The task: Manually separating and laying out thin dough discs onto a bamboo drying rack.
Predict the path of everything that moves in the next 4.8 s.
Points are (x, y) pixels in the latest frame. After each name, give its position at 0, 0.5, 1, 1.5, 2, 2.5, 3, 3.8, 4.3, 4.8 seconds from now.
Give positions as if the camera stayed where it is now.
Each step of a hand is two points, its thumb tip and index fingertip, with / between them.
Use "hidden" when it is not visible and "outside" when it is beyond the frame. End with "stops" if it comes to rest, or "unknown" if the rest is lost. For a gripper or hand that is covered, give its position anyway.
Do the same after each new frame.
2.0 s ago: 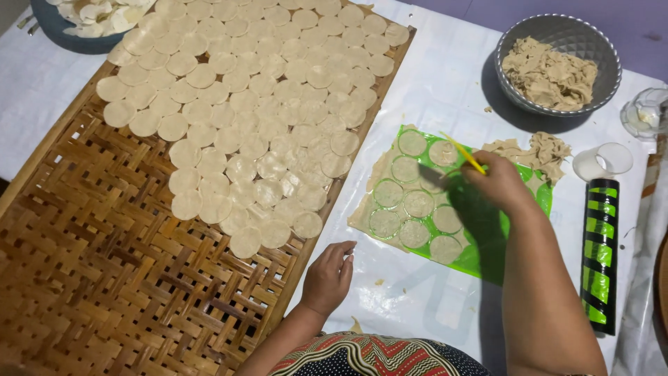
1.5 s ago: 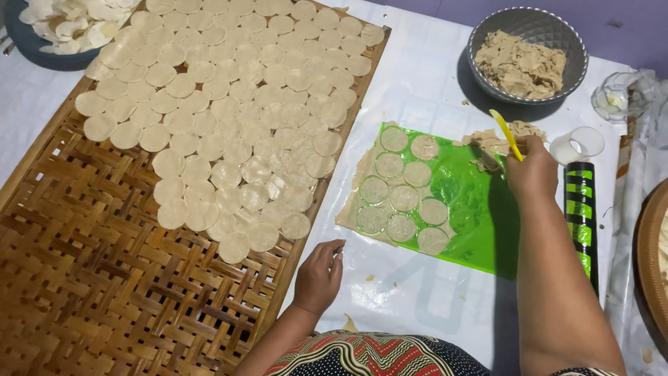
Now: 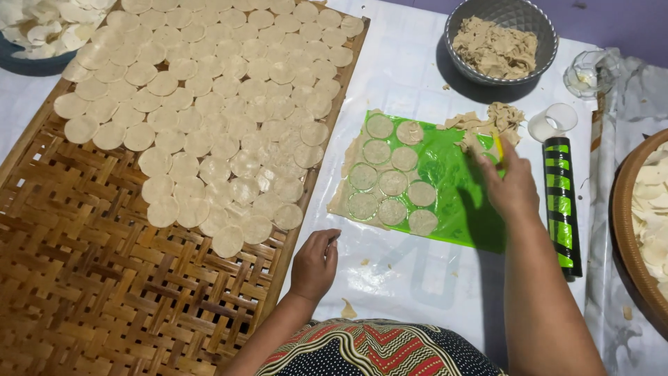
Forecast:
yellow plastic spatula: (499, 147) (443, 248) (436, 247) (434, 239) (446, 245) (415, 247) (403, 253) (406, 246) (443, 216) (441, 208)
thin round dough disc: (423, 222) (423, 222) (423, 222) (422, 218) (396, 204) (256, 223) (137, 190) (132, 181) stops
left hand: (332, 243)/(338, 235) (330, 246)/(336, 234) (366, 242)/(371, 232) (415, 233)/(414, 225) (399, 198)/(396, 200) (252, 221)/(254, 215) (136, 197)/(135, 187) (110, 190)/(114, 187) (235, 177)/(231, 157) (421, 218)/(419, 189)
right hand: (481, 157)/(501, 140) (447, 267)/(455, 249) (437, 261)/(445, 248) (442, 256)/(447, 245) (457, 264)/(460, 251) (429, 266)/(428, 248) (416, 268)/(419, 253) (418, 264)/(422, 246) (446, 233)/(454, 220) (448, 223)/(452, 213)

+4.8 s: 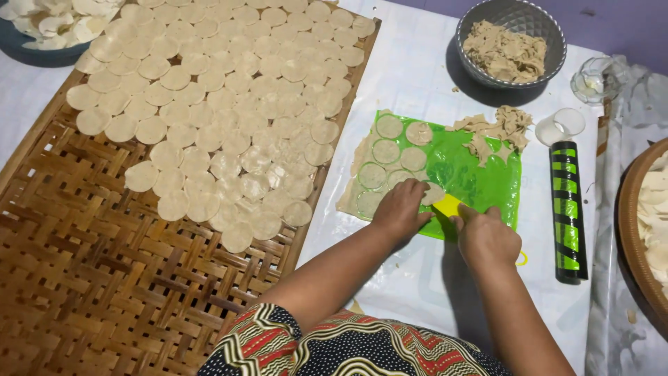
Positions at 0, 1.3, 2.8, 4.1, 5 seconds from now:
yellow plastic spatula: (449, 206) (437, 222) (430, 225) (443, 226) (448, 228)
thin round dough disc: (432, 193) (145, 208) (136, 204) stops
thin round dough disc: (399, 210) (399, 210) (399, 210) (123, 168) (136, 154)
left hand: (429, 215)/(427, 187) (139, 207)/(137, 200) (399, 233)/(396, 206) (122, 170)/(120, 164) (134, 149)/(135, 143)
right hand: (456, 221)/(460, 211) (447, 242)/(453, 227) (439, 245)/(442, 229) (455, 245)/(460, 232) (460, 248)/(463, 231)

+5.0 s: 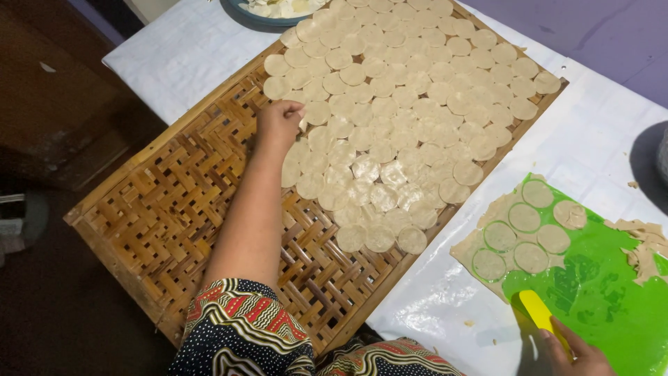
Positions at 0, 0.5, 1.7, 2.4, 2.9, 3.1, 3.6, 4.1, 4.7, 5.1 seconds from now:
yellow plastic spatula: (538, 311) (542, 315) (596, 256) (576, 222) (519, 242) (505, 249) (522, 236) (587, 245) (590, 277) (595, 286)
thin round dough disc: (570, 214) (570, 214) (570, 214) (571, 201) (498, 225) (483, 232) (480, 243) (435, 238) (317, 205) (305, 191)
left hand: (300, 114)/(302, 109) (285, 118)/(288, 116) (459, 279)/(470, 276) (458, 277)/(469, 275) (473, 206)/(487, 223) (466, 219)/(468, 216) (470, 233)/(471, 229) (432, 238)/(438, 234) (311, 197)/(316, 194) (297, 185)/(299, 180)
right hand: (545, 339)/(555, 323) (548, 342)/(561, 329) (599, 275)/(607, 271) (579, 239)/(591, 231) (519, 264)/(532, 241) (514, 274)/(516, 253) (478, 253)/(495, 246) (567, 276)/(583, 264) (571, 298)/(576, 300) (576, 306)/(576, 302)

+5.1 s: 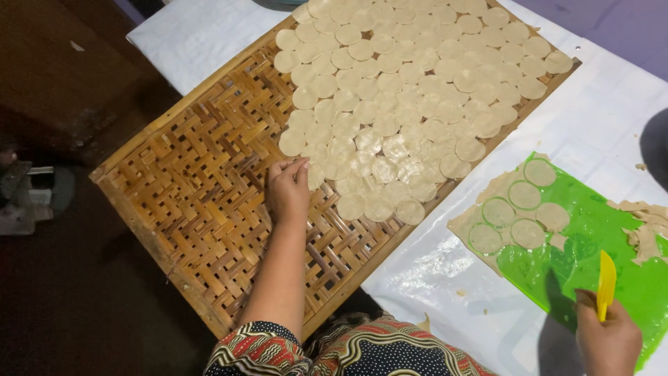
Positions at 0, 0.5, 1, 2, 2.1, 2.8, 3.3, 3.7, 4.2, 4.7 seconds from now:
yellow plastic spatula: (605, 283) (581, 268) (581, 221) (546, 204) (554, 214) (554, 228) (479, 254) (486, 219) (522, 160) (505, 173)
long strip of dough trimmings: (469, 218) (469, 218) (469, 218) (469, 218) (469, 218) (469, 218) (468, 224) (488, 205) (491, 195) (493, 189)
left hand: (305, 169)/(308, 165) (300, 165)/(301, 166) (340, 172)/(342, 159) (453, 271)/(464, 264) (456, 269)/(462, 266) (454, 271)/(462, 267) (451, 271)/(460, 267) (451, 271)/(459, 271) (452, 270)/(459, 273) (447, 272)/(459, 270)
right hand: (584, 302)/(585, 299) (586, 292)/(597, 280) (560, 244)/(574, 234) (527, 228)/(532, 227) (532, 235)/(537, 232) (522, 252)/(525, 249) (479, 273)/(485, 268) (481, 232)/(484, 223) (498, 187)/(513, 186) (499, 184)/(499, 181)

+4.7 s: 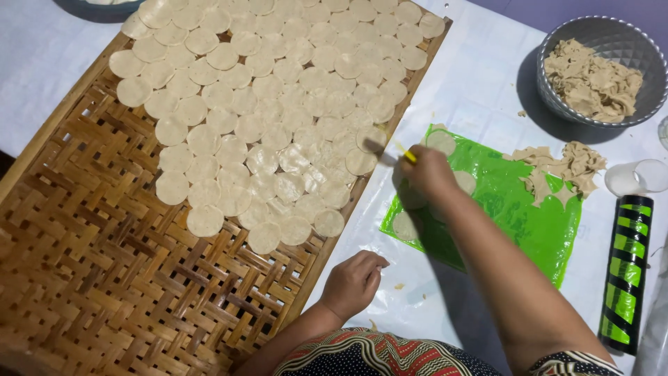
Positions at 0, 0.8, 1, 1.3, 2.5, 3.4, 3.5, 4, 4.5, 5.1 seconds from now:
yellow plastic spatula: (406, 153) (505, 80) (550, 115) (532, 157) (440, 211) (386, 271) (389, 272) (454, 239) (451, 221) (385, 254)
thin round dough disc: (464, 183) (464, 183) (464, 183) (464, 183) (418, 204) (313, 256) (313, 253) (305, 242) stops
thin round dough disc: (440, 208) (440, 208) (440, 208) (440, 208) (440, 208) (440, 208) (440, 208) (440, 208) (436, 208) (362, 245)
long strip of dough trimmings: (401, 170) (491, 106) (537, 138) (529, 157) stops
left hand: (374, 271)/(383, 266) (373, 271)/(383, 265) (372, 271)/(383, 266) (373, 273)/(383, 267) (354, 233)/(370, 228) (306, 257)/(311, 248) (305, 251)/(308, 241) (296, 235)/(295, 219) (329, 250)/(332, 236) (347, 238)/(353, 235)
right hand: (403, 165)/(403, 162) (489, 107)/(500, 103) (541, 135)/(551, 134) (538, 179)/(542, 162) (455, 237)/(447, 215) (408, 293)/(397, 274) (410, 296)/(400, 275) (466, 264)/(458, 245) (462, 249)/(459, 227) (408, 276)/(393, 258)

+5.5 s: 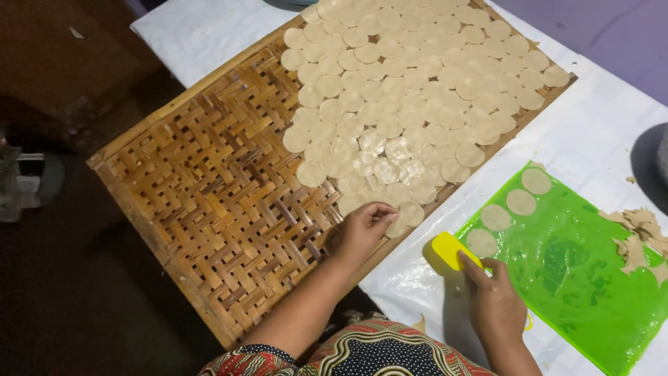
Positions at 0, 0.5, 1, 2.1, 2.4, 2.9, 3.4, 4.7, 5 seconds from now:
yellow plastic spatula: (451, 251) (457, 254) (531, 244) (446, 235) (425, 235) (435, 236) (468, 233) (498, 224) (463, 237)
thin round dough disc: (390, 217) (325, 190) stops
thin round dough disc: (521, 202) (521, 202) (521, 202) (427, 219) (409, 217) (300, 160) (285, 159) stops
thin round dough disc: (496, 217) (496, 217) (496, 217) (496, 217) (496, 217) (496, 217) (496, 217) (481, 210) (438, 223)
left hand: (393, 219)/(394, 214) (319, 185)/(320, 184) (314, 180)/(310, 167) (407, 212)/(418, 217) (399, 211)/(401, 208) (294, 162)/(299, 157) (275, 151)/(264, 135) (412, 206)/(420, 203) (423, 206)/(436, 214)
right hand: (467, 279)/(461, 258) (471, 282)/(469, 263) (537, 264)/(532, 253) (461, 259)/(453, 238) (443, 258)/(435, 240) (453, 263)/(446, 243) (480, 263)/(478, 243) (507, 252)/(504, 232) (480, 262)/(471, 240)

